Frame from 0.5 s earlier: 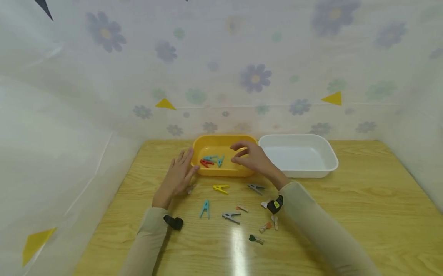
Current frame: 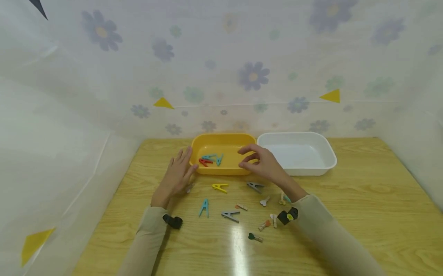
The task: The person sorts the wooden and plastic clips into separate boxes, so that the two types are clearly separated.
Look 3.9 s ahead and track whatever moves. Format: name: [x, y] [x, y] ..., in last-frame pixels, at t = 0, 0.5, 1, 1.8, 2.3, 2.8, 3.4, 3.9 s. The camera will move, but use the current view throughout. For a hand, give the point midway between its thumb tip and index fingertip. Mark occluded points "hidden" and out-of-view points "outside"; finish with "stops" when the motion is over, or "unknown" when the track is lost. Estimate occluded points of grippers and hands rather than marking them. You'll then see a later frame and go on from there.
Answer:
right hand: [240, 159] [252, 166] [270, 176] [289, 187] [297, 200] [298, 204] [297, 199] [289, 193]

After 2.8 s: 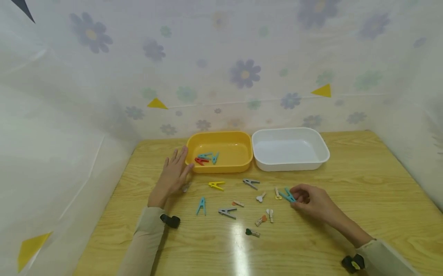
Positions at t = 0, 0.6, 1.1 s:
light blue plastic clip: [288, 196] [287, 191] [279, 186]
right hand: [293, 199] [292, 194] [284, 188]

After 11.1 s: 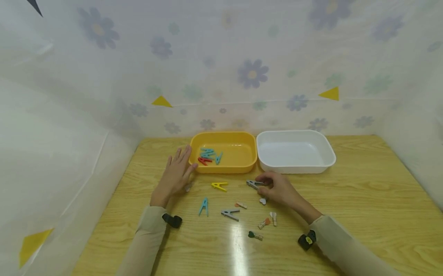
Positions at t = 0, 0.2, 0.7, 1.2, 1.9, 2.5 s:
gray plastic clip: [254, 184] [253, 183] [252, 181] [249, 179] [243, 169] [238, 159]
right hand: [259, 186] [259, 185] [258, 184] [255, 182] [248, 172] [242, 163]

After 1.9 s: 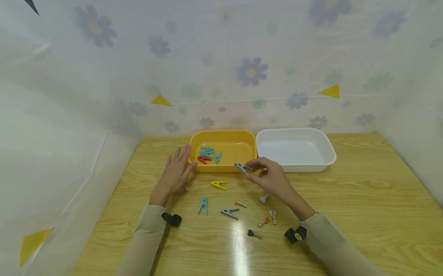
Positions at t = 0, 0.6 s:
gray plastic clip: [242, 168] [237, 158]
right hand: [248, 171] [241, 161]

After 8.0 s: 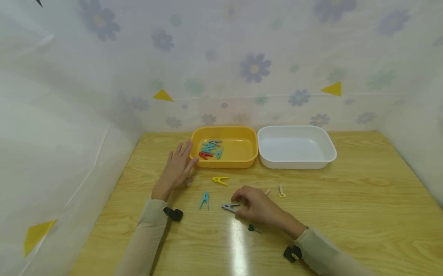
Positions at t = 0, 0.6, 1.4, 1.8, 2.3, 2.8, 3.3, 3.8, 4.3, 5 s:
gray plastic clip: [230, 207] [230, 208] [232, 198] [234, 189] [235, 180] [233, 171] [233, 165] [233, 161] [231, 154] [231, 144]
right hand: [236, 209] [235, 211] [238, 202] [239, 194] [241, 184] [239, 175] [239, 169] [238, 165] [237, 157] [235, 146]

